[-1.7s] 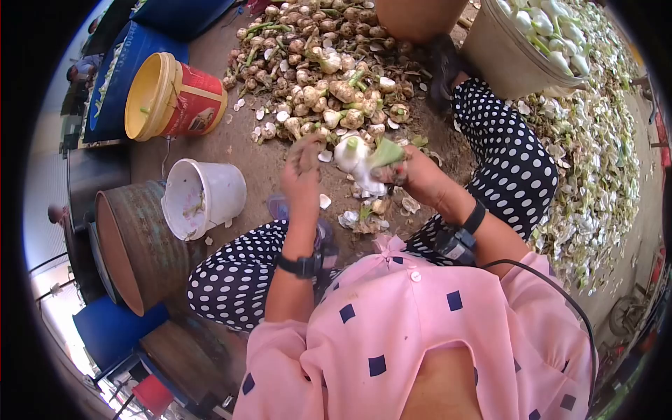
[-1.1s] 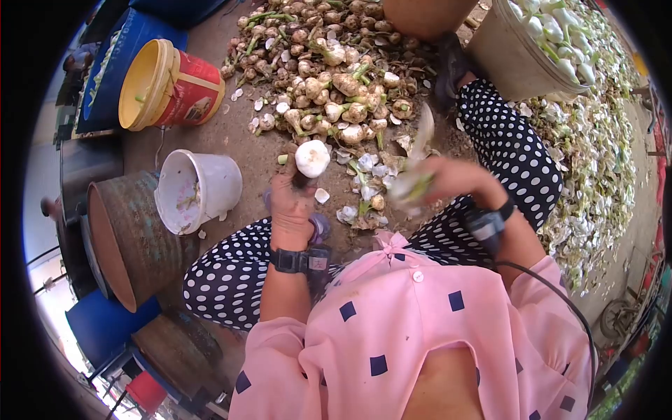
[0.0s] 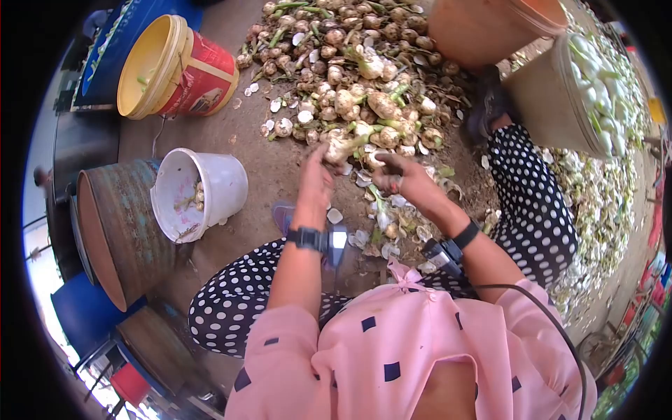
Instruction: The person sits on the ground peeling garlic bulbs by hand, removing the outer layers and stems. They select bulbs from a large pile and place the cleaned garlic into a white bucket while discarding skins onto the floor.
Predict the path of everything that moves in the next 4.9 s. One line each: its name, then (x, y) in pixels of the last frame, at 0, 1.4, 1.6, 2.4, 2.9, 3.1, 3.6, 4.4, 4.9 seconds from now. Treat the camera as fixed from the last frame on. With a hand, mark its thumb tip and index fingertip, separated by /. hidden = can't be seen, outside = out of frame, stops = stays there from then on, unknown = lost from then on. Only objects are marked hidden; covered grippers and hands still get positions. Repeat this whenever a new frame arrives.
garlic bulb with green stem: (340, 148) (404, 242) (397, 235) (380, 212) hidden hidden hidden hidden hidden
garlic bulb with green stem: hidden hidden hidden hidden hidden (344, 139) (399, 197) (403, 240) (396, 218)
left hand: (329, 145)/(332, 143) (420, 264)/(401, 215) (394, 255)/(393, 223) (359, 208)/(357, 190) (340, 144)/(333, 125) (344, 143)/(337, 124) (410, 209)/(393, 178) (397, 223)/(412, 202) (389, 214)/(381, 191)
right hand: (378, 177)/(376, 161) (429, 238)/(420, 230) (431, 235)/(425, 230) (419, 229)/(418, 198) (537, 26)/(509, 13) (417, 104)/(408, 105) (418, 180)/(409, 178) (431, 234)/(419, 227) (416, 228)/(410, 217)

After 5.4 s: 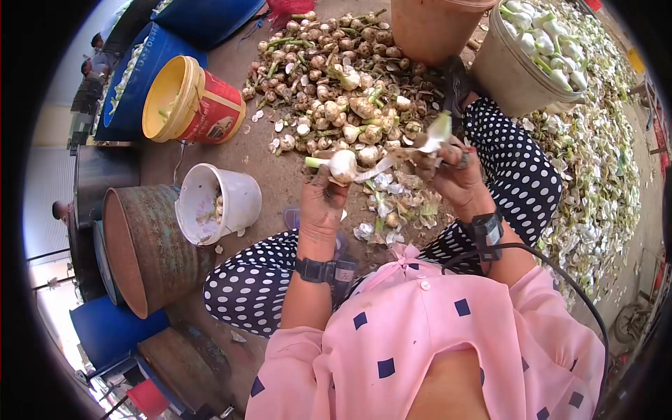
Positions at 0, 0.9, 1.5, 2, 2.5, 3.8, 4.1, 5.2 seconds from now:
garlic bulb with green stem: (342, 165) (362, 163) (335, 166) (406, 139) hidden hidden hidden hidden
large garlic bulb with green stem: (361, 107) (361, 107) (361, 107) (361, 107) (361, 107) (351, 153) (349, 161) (355, 159)
left hand: (323, 164)/(328, 154) (358, 173)/(350, 164) (312, 162)/(321, 161) (340, 222)/(340, 211) (319, 237)/(311, 235) (371, 166)/(316, 121) (376, 176)/(318, 130) (352, 186)/(327, 154)
right hand: (446, 155)/(430, 141) (389, 183)/(387, 170) (403, 200)/(402, 189) (399, 141)/(395, 132) outside (350, 133)/(346, 120) (353, 145)/(346, 142) (364, 166)/(349, 151)

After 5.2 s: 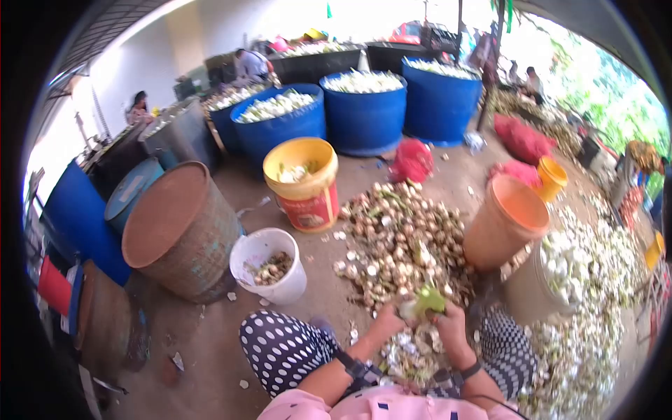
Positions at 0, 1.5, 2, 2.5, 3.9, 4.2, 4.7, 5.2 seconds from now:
large garlic bulb with green stem: (412, 310) (412, 330) (404, 315) (398, 314) (363, 186) (316, 169) hidden hidden
large garlic bulb with long stem: (422, 254) (422, 254) (422, 254) (422, 254) hidden (422, 249) (401, 284) (403, 303)
left hand: (418, 321)/(413, 297) (412, 312)/(423, 309) (410, 314)/(406, 301) (406, 305)/(404, 297) (386, 298)/(386, 296) (372, 293)/(381, 295) (411, 291)/(397, 266) (406, 296)/(405, 285)
right hand: (433, 313)/(430, 301) (432, 335)/(427, 325) (419, 336)/(427, 325) (425, 328)/(430, 324) (401, 194)/(400, 191) (425, 242)/(426, 241) (413, 264)/(410, 270) (421, 300)/(419, 297)

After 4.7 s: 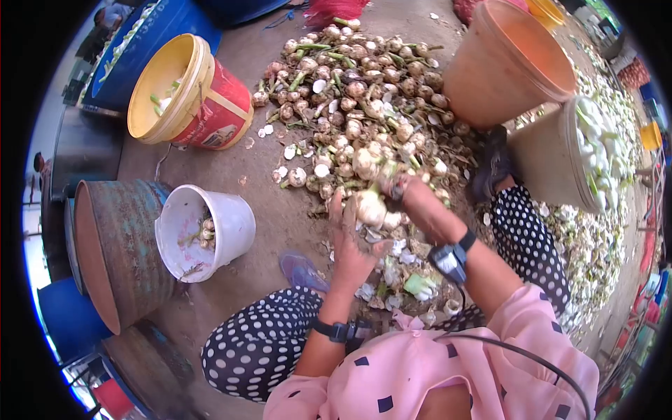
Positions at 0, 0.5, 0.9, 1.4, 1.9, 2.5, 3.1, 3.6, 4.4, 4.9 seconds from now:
large garlic bulb with long stem: (370, 206) (387, 297) (404, 323) (395, 314) (414, 326) (393, 343) (421, 304) (404, 294) (267, 136) (345, 188)
left hand: (389, 237)/(352, 198) (382, 311)/(375, 272) (414, 343)/(393, 301) (393, 341)/(400, 306) (413, 340)/(407, 304) (378, 344)/(394, 319) (410, 306)/(405, 295) (378, 302)/(367, 290) (230, 147)/(231, 120) (322, 197)/(316, 182)
right hand: (380, 174)/(377, 182) (412, 289)/(408, 276) (430, 338)/(424, 318) (430, 310)/(418, 299) (446, 314)/(442, 306) (481, 309)/(474, 293) (442, 309)/(445, 299) (511, 296)/(486, 278) (452, 253)/(453, 221) (421, 271)/(421, 268)

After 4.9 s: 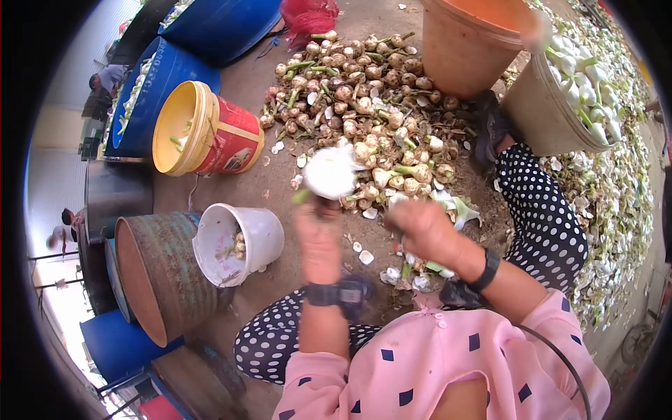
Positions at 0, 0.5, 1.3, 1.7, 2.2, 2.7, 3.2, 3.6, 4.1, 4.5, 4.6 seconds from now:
garlic bulb with green stem: hidden hidden (412, 246) (395, 266) (405, 270) (375, 249) (213, 144) hidden hidden hidden hidden
garlic bulb with short stem: hidden hidden hidden hidden hidden hidden hidden hidden (375, 171) (427, 231) (427, 244)
left hand: (308, 182)/(304, 172) (340, 156)/(341, 131) (432, 259)/(399, 227) (383, 271)/(392, 239) (404, 280)/(390, 249) (356, 244)/(362, 224) (217, 160)/(218, 152) (370, 152)/(364, 139) (385, 175)/(371, 160) (439, 247)/(417, 212) (443, 263)/(420, 227)
right hand: (405, 230)/(402, 227) (450, 245)/(444, 241) (428, 231)/(418, 221) (420, 262)/(418, 251) (428, 253)/(419, 239) (444, 232)/(435, 217) (450, 266)/(449, 247) (449, 242)/(443, 224) (442, 229)/(439, 214) (441, 229)/(435, 216) (442, 243)/(435, 231)

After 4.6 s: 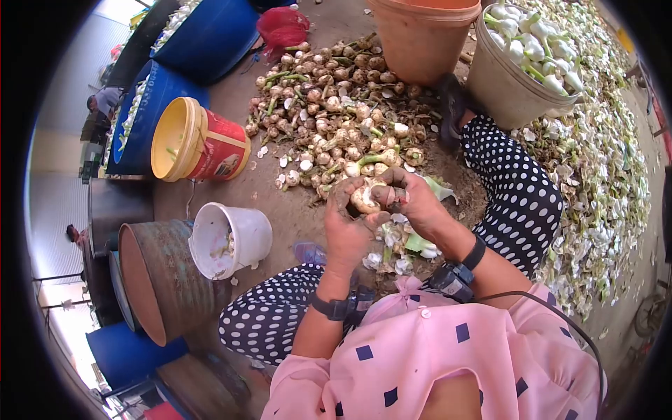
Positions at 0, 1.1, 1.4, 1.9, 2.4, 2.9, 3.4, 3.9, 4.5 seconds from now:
garlic bulb with short stem: (366, 197) (378, 214) (379, 215) (373, 211) (353, 215) (369, 212) (362, 210) (341, 209) (371, 177)
left hand: (387, 216)/(360, 183) (379, 223)/(374, 194) (383, 227)/(369, 193) (368, 220)/(363, 197) (361, 231)/(352, 197) (378, 232)/(369, 196) (363, 216)/(359, 192) (326, 207)/(329, 187) (339, 161)/(354, 143)
right hand: (374, 190)/(375, 186) (401, 209)/(397, 192) (397, 219)/(391, 202) (394, 219)/(393, 211) (406, 215)/(398, 188) (393, 211)/(394, 202) (387, 216)/(384, 202) (423, 203)/(418, 177) (366, 186)/(365, 161)

